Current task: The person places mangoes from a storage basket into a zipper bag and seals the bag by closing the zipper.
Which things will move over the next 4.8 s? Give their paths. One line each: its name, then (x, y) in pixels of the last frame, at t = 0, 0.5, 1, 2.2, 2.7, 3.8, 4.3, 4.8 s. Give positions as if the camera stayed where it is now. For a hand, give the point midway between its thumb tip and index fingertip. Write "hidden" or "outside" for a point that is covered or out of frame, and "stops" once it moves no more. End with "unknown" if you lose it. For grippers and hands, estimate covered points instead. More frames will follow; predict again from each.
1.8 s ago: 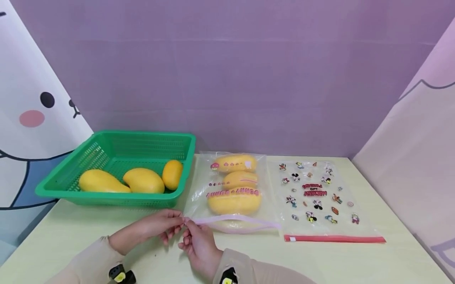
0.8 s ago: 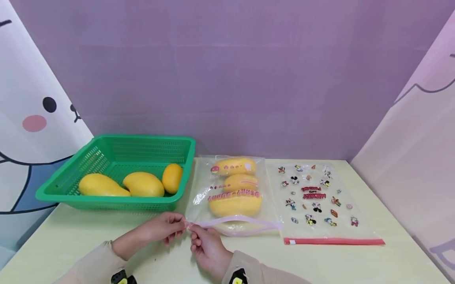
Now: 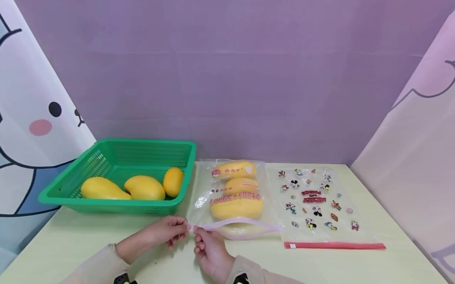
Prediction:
right hand: (195, 230) (197, 230) (201, 229) (206, 228) (210, 228) (217, 228) (222, 228) (224, 228)

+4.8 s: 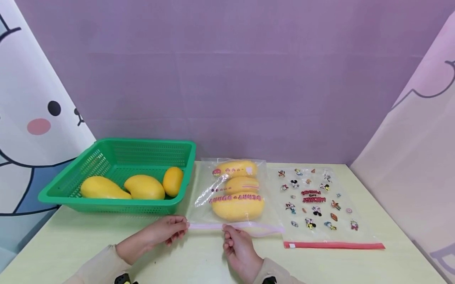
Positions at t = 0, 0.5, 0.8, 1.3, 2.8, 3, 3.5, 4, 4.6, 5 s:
right hand: (224, 228) (227, 227) (229, 227) (233, 228) (252, 224) (254, 223) (260, 223) (264, 223) (269, 222) (272, 221)

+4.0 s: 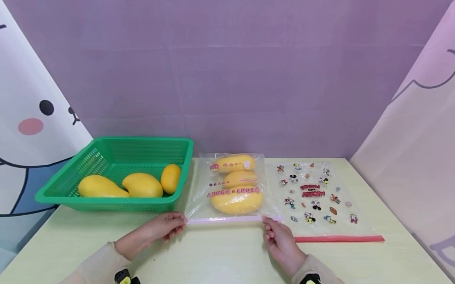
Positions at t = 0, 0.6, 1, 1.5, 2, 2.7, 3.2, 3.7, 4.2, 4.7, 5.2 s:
left hand: (183, 226) (183, 225) (184, 224) (183, 224) (182, 225) (181, 226) (179, 226) (172, 231) (173, 235) (166, 217) (150, 181)
right hand: (263, 218) (267, 218) (271, 216) (275, 216) (275, 216) (275, 219) (279, 223) (295, 236) (320, 223) (331, 222) (333, 234)

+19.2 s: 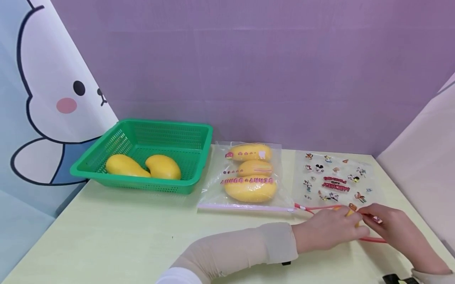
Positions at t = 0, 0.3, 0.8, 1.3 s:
small orange-yellow mango: (344, 219) (343, 218) (339, 216) (337, 213)
left hand: (354, 232) (350, 234) (346, 235) (345, 229)

